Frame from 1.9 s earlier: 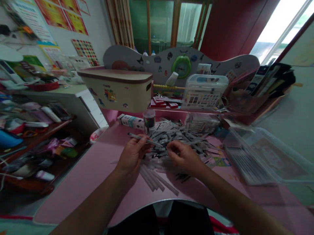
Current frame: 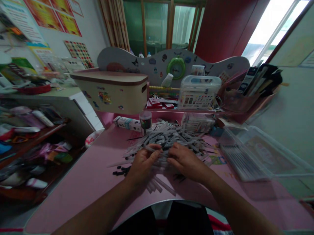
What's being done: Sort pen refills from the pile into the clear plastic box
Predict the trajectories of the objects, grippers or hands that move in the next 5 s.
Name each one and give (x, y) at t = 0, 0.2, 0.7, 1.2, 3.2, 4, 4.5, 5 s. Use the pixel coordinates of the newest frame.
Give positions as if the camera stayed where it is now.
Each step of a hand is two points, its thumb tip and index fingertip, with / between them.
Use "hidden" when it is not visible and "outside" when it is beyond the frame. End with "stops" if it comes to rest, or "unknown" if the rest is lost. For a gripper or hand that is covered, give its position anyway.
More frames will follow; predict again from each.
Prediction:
translucent grey pen: (158, 152) (191, 137) hidden hidden hidden hidden hidden hidden
left hand: (161, 151)/(159, 148) (160, 153)/(157, 145) (148, 143)/(145, 138) (139, 137)/(138, 134) (122, 160)/(121, 162) (148, 141)/(151, 137) (151, 144)/(154, 140) (152, 145)/(156, 142)
right hand: (170, 157)/(172, 161) (200, 148)/(203, 153) (253, 152)/(261, 160) (245, 137)/(251, 144) (183, 139)/(181, 139) (175, 142)/(168, 138) (172, 142)/(169, 142) (187, 135)/(187, 135)

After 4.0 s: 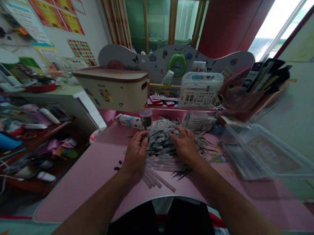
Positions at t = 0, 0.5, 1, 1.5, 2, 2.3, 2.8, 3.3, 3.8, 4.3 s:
translucent grey pen: hidden hidden hidden hidden hidden (170, 144) (168, 145) (168, 142) (172, 143) (172, 156)
left hand: (148, 138)/(151, 134) (151, 141)/(154, 137) (152, 142)/(156, 139) (152, 142)/(156, 139) (155, 146)/(160, 142) (158, 148)/(163, 145) (161, 152)/(167, 149) (134, 144)/(138, 141) (121, 161)/(125, 162) (141, 150)/(145, 143)
right hand: (176, 140)/(169, 135) (172, 139)/(169, 140) (186, 133)/(187, 133) (195, 129)/(196, 128) (187, 132)/(187, 131) (176, 140)/(174, 141) (176, 143)/(169, 145) (174, 142)/(170, 142) (174, 145)/(170, 143) (175, 142)/(171, 146)

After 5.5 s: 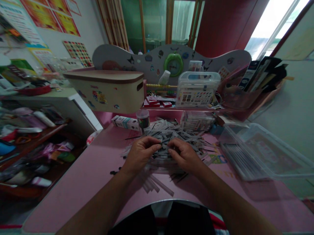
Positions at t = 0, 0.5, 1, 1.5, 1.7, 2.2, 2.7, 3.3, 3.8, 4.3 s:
left hand: (162, 146)/(160, 143) (161, 149)/(162, 147) (158, 141)/(158, 149) (162, 150)/(163, 141) (161, 145)/(158, 152) (161, 146)/(160, 148) (163, 149)/(162, 143) (162, 149)/(163, 145) (160, 148)/(164, 147) (161, 147)/(162, 146)
right hand: (170, 150)/(168, 151) (169, 150)/(165, 152) (169, 149)/(165, 150) (170, 148)/(166, 148) (169, 150)/(165, 149) (169, 149)/(166, 148) (169, 149)/(165, 148) (169, 149)/(165, 148) (169, 149)/(165, 148) (171, 147)/(167, 145)

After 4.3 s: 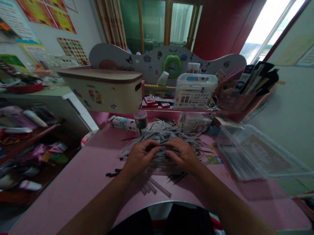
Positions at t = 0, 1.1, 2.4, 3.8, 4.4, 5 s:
translucent grey pen: (162, 146) (159, 134) (177, 145) (254, 123) hidden hidden
left hand: (158, 148)/(160, 147) (146, 134)/(144, 134) (162, 152)/(166, 152) (155, 145)/(155, 132) (155, 146)/(157, 136) (149, 141)/(149, 132)
right hand: (168, 148)/(164, 145) (177, 136)/(176, 138) (175, 139)/(173, 140) (247, 127)/(246, 133) unknown

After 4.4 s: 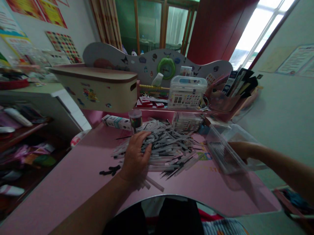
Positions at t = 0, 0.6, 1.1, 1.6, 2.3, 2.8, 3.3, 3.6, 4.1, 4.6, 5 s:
left hand: (149, 144)/(151, 134) (144, 139)/(144, 130) (141, 137)/(142, 130) (143, 138)/(145, 134) (150, 141)/(152, 141) (148, 139)/(152, 138) (151, 141)/(155, 140) (152, 143)/(156, 142) (151, 142)/(154, 141) (152, 145)/(155, 143) (153, 145)/(157, 145)

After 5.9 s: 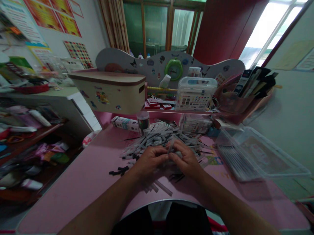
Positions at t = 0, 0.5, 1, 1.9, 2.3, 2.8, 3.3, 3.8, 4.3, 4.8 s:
translucent grey pen: (170, 148) (184, 135) (177, 139) (166, 144) (165, 146) (165, 146) stops
left hand: (172, 157)/(173, 159) (139, 140)/(141, 140) (107, 175)/(113, 172) (158, 140)/(155, 136) (159, 140)/(157, 138) (158, 140)/(158, 139) (157, 146)/(158, 143) (157, 148)/(158, 146) (157, 150)/(159, 148) (158, 147)/(158, 143)
right hand: (170, 154)/(166, 151) (183, 139)/(181, 140) (177, 145)/(176, 141) (172, 154)/(168, 152) (172, 154)/(168, 152) (171, 155)/(167, 152) (173, 151)/(168, 149) (176, 154)/(174, 152) (177, 155)/(176, 151) (175, 150)/(172, 152)

